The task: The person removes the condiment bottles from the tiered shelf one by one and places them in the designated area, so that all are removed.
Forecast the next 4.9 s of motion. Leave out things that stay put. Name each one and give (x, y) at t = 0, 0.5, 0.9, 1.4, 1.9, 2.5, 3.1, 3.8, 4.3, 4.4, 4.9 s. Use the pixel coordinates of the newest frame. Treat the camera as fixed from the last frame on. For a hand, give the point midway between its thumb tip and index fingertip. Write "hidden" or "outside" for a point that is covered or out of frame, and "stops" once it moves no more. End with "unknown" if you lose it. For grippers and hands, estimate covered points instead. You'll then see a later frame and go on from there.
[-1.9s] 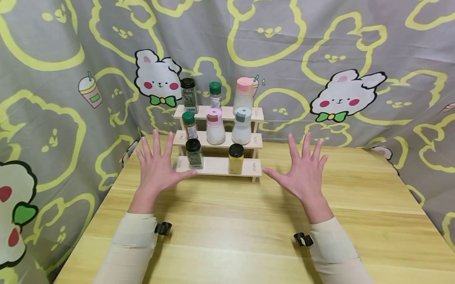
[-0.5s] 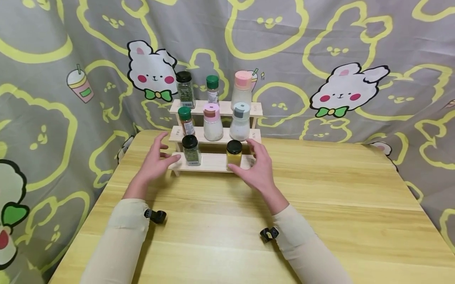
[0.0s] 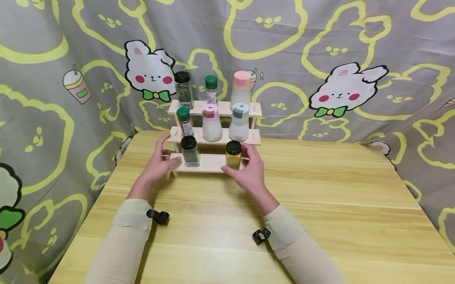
black-capped yellow spice jar: (233, 155) (233, 155) (235, 156) (245, 157) (262, 153) (276, 147) (282, 138) (280, 136) stops
right hand: (230, 156) (230, 155) (231, 156) (242, 156) (260, 153) (274, 147) (280, 139) stops

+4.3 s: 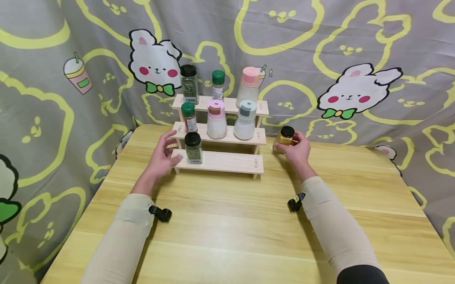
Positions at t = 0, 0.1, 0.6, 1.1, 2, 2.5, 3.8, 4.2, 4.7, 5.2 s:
right hand: (283, 138) (283, 138) (282, 139) (285, 140) (291, 147) (286, 152) (243, 159) (230, 159) (215, 156) (205, 151)

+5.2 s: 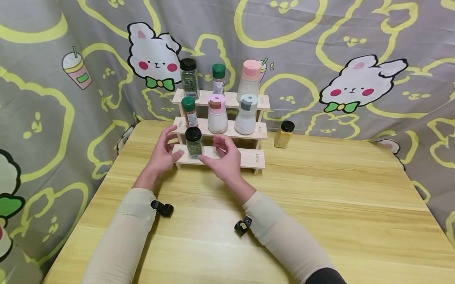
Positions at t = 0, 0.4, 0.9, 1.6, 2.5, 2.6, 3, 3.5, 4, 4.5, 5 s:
black-capped green herb jar: (195, 143) (195, 143) (195, 143) (194, 143) (193, 144) (193, 144) (197, 145) (205, 148) (212, 148) (223, 150) (241, 152)
right hand: (206, 146) (198, 144) (194, 144) (193, 143) (192, 143) (192, 144) (196, 145) (203, 148) (211, 149) (222, 150) (241, 153)

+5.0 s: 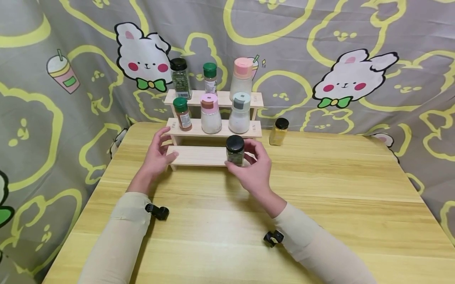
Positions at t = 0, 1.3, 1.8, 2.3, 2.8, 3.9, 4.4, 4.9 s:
black-capped green herb jar: (235, 151) (273, 152) (284, 152) (292, 150) (298, 147) (309, 136) stops
right hand: (234, 152) (274, 153) (283, 152) (292, 151) (298, 148) (309, 136) stops

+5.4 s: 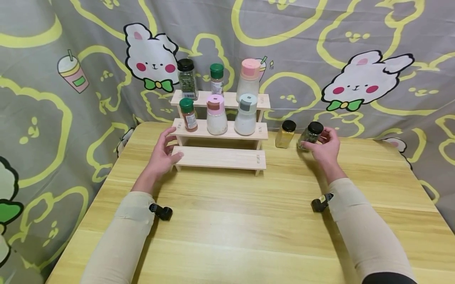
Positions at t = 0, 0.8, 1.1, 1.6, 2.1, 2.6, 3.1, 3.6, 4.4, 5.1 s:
right hand: (312, 136) (310, 137) (310, 137) (312, 137) (315, 139) (321, 140) (324, 140) (318, 137) (295, 129) (275, 122)

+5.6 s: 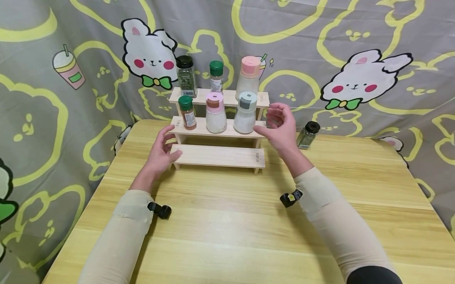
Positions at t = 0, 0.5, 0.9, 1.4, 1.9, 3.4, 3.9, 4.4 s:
white shaker with grey-blue cap: (245, 113) (245, 113) (245, 113) (245, 113) (246, 113) (264, 118) (273, 120) (285, 127)
right hand: (263, 116) (255, 114) (249, 112) (247, 111) (247, 110) (266, 116) (275, 119) (287, 125)

